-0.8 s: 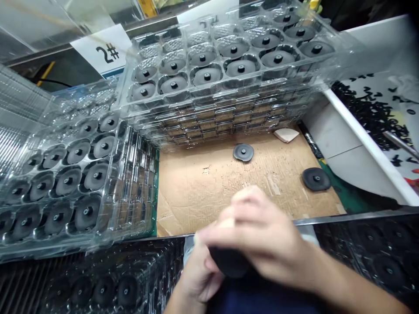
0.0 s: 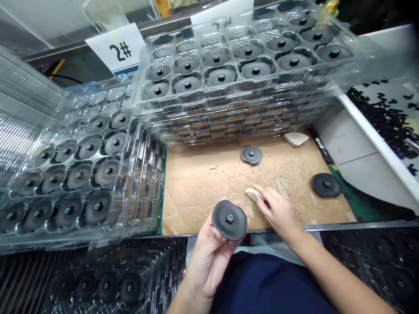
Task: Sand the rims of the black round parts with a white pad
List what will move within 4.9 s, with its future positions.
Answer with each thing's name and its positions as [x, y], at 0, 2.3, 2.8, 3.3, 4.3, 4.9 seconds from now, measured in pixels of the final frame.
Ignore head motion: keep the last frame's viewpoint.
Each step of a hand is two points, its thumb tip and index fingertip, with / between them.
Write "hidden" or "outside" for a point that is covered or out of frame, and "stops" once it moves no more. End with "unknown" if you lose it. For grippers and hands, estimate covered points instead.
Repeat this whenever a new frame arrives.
black round plastic part: [229, 220] [253, 256] [238, 246] [226, 237] hidden [235, 245]
white triangular sanding pad: [253, 194] [270, 207] [232, 224] [204, 228] [215, 239] [264, 211]
left hand: [219, 227]/[224, 204] [262, 265]/[261, 229] unknown
right hand: [255, 198]/[249, 189] [268, 212]/[254, 198] [248, 228]/[222, 229] [239, 228]/[211, 224] [244, 255]/[218, 243] [262, 208]/[251, 202]

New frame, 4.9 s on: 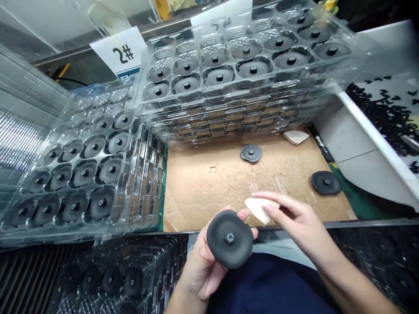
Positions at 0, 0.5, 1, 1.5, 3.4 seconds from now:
black round plastic part: [230, 239] [241, 236] [230, 236] [234, 228] [230, 242]
white triangular sanding pad: [261, 208] [258, 210] [245, 239] [235, 227] [232, 200]
left hand: [213, 251]/[228, 213] [221, 246]/[240, 210] [223, 263]/[223, 207] [229, 256]/[225, 208] [213, 257]/[230, 213]
right hand: [259, 206]/[249, 200] [269, 222]/[251, 207] [256, 249]/[234, 233] [261, 240]/[236, 238] [241, 208]/[222, 206]

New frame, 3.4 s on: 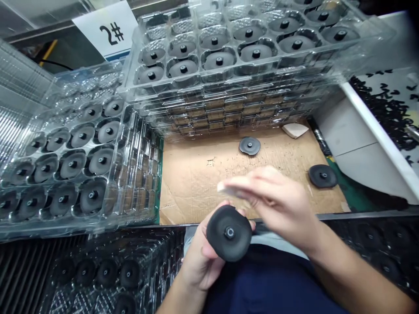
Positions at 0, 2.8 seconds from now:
black round plastic part: [229, 233] [228, 222]
white triangular sanding pad: [232, 190] [235, 205]
left hand: [212, 248]/[229, 204] [216, 246]/[218, 195]
right hand: [241, 198]/[222, 196] [247, 206]/[225, 207]

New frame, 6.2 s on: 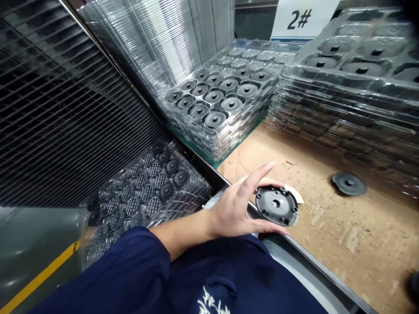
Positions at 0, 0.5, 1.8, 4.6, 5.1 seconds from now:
black round plastic part: [276, 205] [290, 225] [344, 243] [396, 216] [268, 183]
left hand: [288, 239]/[277, 162] [294, 260]/[289, 174] [329, 274]/[360, 201] [301, 190]/[322, 230] [270, 166]/[273, 201]

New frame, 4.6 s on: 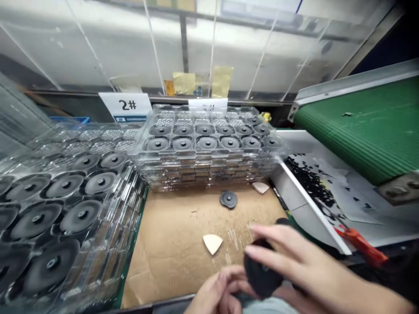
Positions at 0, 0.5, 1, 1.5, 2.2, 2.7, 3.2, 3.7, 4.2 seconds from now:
black round plastic part: [263, 268] [192, 306] [177, 302] [178, 287] [211, 294] [237, 298] [239, 303] [220, 287] [216, 301]
white triangular sanding pad: [212, 243] [212, 243] [214, 245] [216, 276] outside [232, 264] [227, 256] [247, 265] [218, 278]
left hand: [218, 263]/[251, 280] [182, 275]/outside outside/[181, 272] [164, 301]/[176, 263] outside/[209, 260] [237, 308]/[230, 259] outside/[237, 271] [205, 299]/[215, 260] outside/[203, 263]
right hand: [281, 259]/[252, 236] outside/[191, 270] [213, 256]/[209, 237] [214, 273]/[207, 266] [219, 311]/[200, 312] [255, 281]/[236, 280] [241, 260]/[224, 260] [245, 263]/[233, 255] [229, 281]/[213, 260]

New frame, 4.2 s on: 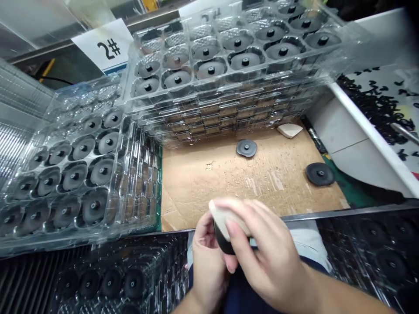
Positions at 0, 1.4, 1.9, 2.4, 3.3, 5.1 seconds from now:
black round plastic part: [225, 237] [222, 235] [230, 248] [238, 259] [237, 246] hidden
white triangular sanding pad: [226, 220] [273, 236] [213, 233] [221, 229] [234, 222] [252, 225]
left hand: [229, 257]/[212, 207] [220, 264]/[208, 207] unknown
right hand: [236, 224]/[218, 205] [273, 230]/[260, 218] [225, 248]/[203, 239] [241, 235]/[216, 244] [253, 224]/[228, 224] [251, 231]/[225, 238]

